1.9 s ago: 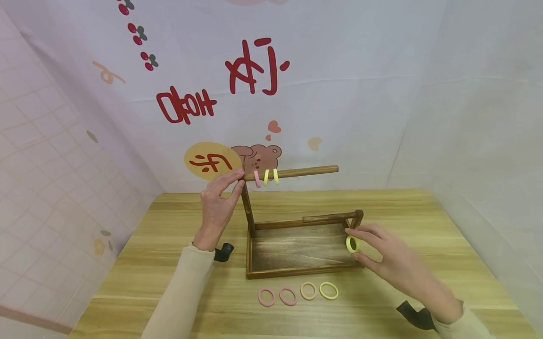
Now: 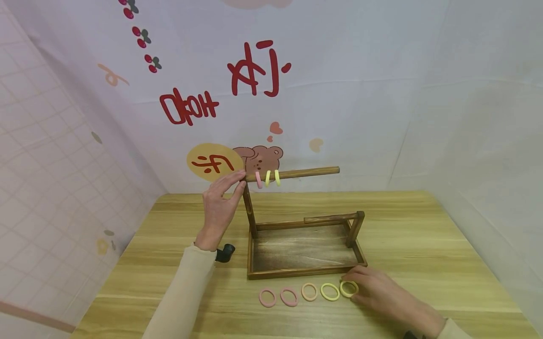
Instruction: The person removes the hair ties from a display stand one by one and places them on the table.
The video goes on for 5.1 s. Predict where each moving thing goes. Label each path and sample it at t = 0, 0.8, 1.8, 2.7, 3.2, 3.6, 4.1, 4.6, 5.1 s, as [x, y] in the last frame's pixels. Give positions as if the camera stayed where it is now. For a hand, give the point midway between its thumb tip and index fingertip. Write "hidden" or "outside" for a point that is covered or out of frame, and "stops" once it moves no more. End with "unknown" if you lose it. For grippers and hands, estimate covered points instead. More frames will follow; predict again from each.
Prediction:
right hand: [349, 292] [348, 278] [337, 234] [309, 204] [293, 190] [286, 185] [280, 182] [276, 182] [275, 182]

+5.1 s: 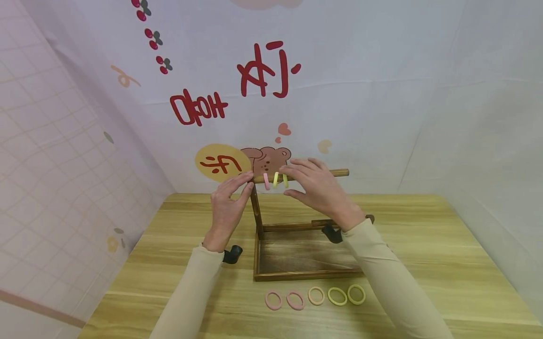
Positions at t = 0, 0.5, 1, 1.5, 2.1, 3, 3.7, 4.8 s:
yellow hair tie: [285, 180] [286, 180] [286, 180] [288, 179] [291, 178] [297, 177] [300, 176] [307, 176]
right hand: [283, 183] [283, 182] [284, 182] [286, 181] [289, 180] [295, 178] [299, 178] [306, 177]

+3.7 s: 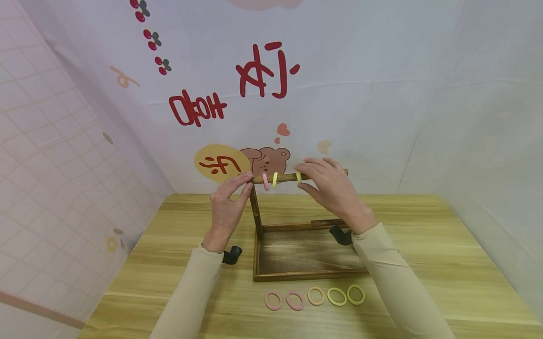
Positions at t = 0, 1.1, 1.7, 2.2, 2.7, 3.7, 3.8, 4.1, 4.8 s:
yellow hair tie: [299, 176] [306, 176] [310, 175] [313, 175] [316, 175] [321, 174] [322, 174] [323, 174] [326, 174]
right hand: [298, 178] [305, 177] [309, 177] [312, 177] [316, 176] unknown

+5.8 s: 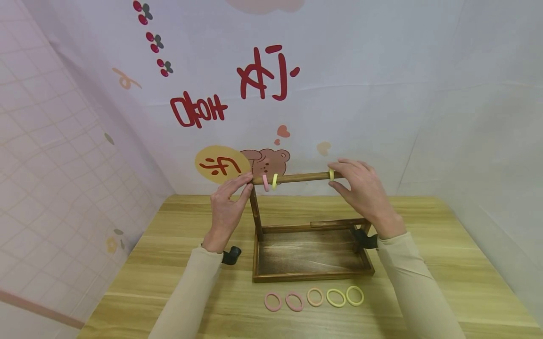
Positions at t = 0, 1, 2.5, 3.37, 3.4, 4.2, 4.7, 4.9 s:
yellow hair tie: [332, 174] [341, 174] [362, 179] [368, 195] [368, 196] [369, 219] [373, 234] [373, 240]
right hand: [331, 176] [341, 175] [364, 181] [368, 197] [368, 198] [368, 220] [372, 236] [373, 242]

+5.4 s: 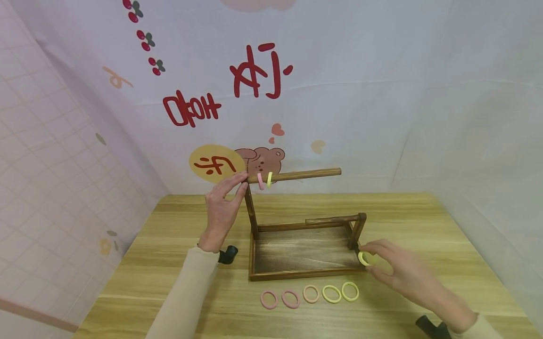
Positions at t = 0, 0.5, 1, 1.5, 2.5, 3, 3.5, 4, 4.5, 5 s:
yellow hair tie: [365, 259] [366, 271] [370, 282] [370, 287] [363, 295] stops
right hand: [367, 261] [364, 275] [367, 286] [367, 289] [324, 229] [275, 185] [264, 182] [265, 183] [268, 182] [272, 182]

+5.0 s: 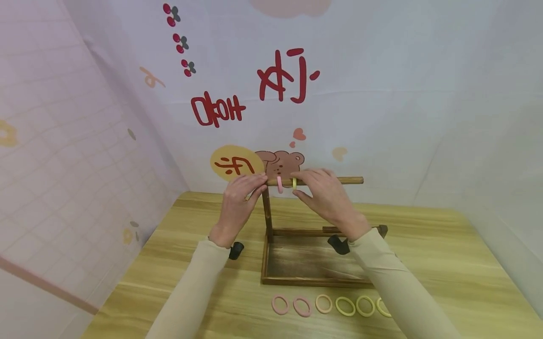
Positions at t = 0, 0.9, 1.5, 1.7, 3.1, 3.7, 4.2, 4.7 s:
yellow hair tie: [294, 184] [308, 182] [319, 181] [323, 181] [343, 181] [350, 180] [354, 180] [361, 180]
right hand: [293, 185] [307, 182] [319, 183] [322, 183] [344, 183] [349, 182] [355, 181] [362, 180]

